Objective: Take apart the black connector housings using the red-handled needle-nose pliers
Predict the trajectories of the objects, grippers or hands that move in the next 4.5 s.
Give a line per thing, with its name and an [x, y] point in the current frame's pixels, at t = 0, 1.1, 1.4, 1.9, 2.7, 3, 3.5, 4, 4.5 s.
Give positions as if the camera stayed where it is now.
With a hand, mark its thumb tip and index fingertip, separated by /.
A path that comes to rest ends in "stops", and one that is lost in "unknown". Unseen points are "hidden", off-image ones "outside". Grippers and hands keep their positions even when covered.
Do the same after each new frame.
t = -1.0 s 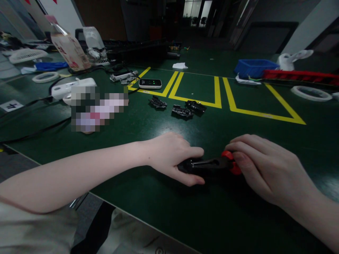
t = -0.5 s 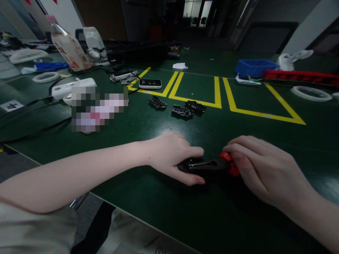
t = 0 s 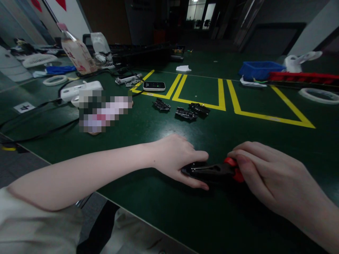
right hand: [237, 159]/[231, 164] [233, 161]/[227, 159] [233, 156]/[225, 158] [239, 153]/[230, 157] [239, 154]/[229, 155] [237, 159]/[226, 154] [236, 159]/[226, 158] [238, 157]/[230, 157] [227, 168]/[228, 158]

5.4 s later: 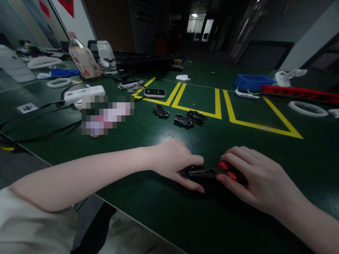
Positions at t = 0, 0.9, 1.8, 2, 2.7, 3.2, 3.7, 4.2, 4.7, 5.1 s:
right hand: [218, 173]/[222, 166] [220, 170]/[222, 165] [223, 168]/[221, 167] [228, 166]/[225, 166] [227, 164]/[223, 168] [226, 164]/[222, 166] [224, 165]/[221, 168] [227, 165]/[224, 168] [222, 165]/[222, 170] [223, 165]/[222, 168]

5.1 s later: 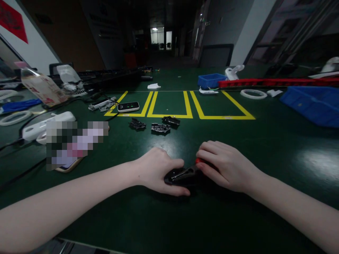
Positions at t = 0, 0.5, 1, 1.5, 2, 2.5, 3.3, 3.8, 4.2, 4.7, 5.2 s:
right hand: [196, 162]/[199, 164] [200, 163]/[200, 162] [198, 161]/[198, 162] [198, 161]/[198, 162] [199, 161]/[199, 160] [201, 161]/[201, 160] [200, 162]/[200, 162] [202, 160]/[201, 158] [204, 159]/[202, 156] [202, 160]/[200, 157] [200, 161]/[199, 160]

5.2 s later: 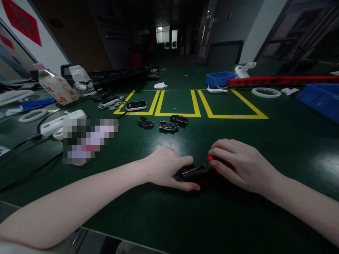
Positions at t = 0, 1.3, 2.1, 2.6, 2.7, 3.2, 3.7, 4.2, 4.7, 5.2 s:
right hand: [211, 159]/[209, 159] [212, 158]/[210, 158] [212, 158]/[211, 159] [211, 159]/[211, 161] [212, 158]/[211, 159] [210, 159]/[209, 160] [211, 157]/[210, 159] [213, 156]/[208, 160] [215, 154]/[210, 156] [212, 159]/[206, 159]

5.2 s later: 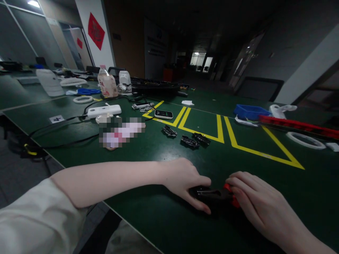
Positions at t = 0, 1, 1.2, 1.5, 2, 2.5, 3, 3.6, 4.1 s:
left hand: [209, 216]/[197, 189] [209, 216]/[199, 188] [211, 215]/[198, 188] [211, 213]/[198, 188] [213, 214]/[197, 188] stops
right hand: [233, 189]/[225, 188] [233, 187]/[226, 187] [234, 187]/[228, 186] [235, 188]/[228, 187] [237, 189]/[229, 186] [237, 186]/[230, 187] [235, 186]/[229, 189] [238, 181]/[232, 187] [238, 184]/[233, 189]

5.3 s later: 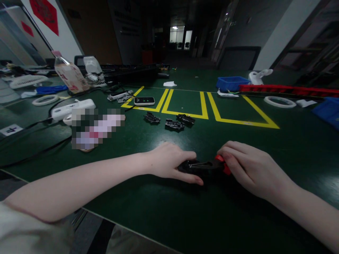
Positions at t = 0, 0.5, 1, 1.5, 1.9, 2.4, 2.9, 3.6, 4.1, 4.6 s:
left hand: [202, 186]/[185, 167] [203, 185]/[186, 167] [202, 185]/[184, 168] [203, 184]/[184, 167] [203, 184]/[185, 166] [204, 183]/[186, 167] [202, 185]/[185, 166] [203, 185]/[186, 166] [205, 180]/[187, 165] [205, 181]/[187, 165]
right hand: [220, 154]/[218, 160] [221, 157]/[214, 155] [217, 159]/[215, 163] [219, 157]/[218, 161] [218, 157]/[218, 162] [223, 152]/[218, 159] [222, 153]/[219, 160] [222, 153]/[217, 158] [227, 148]/[221, 154] [221, 154]/[216, 157]

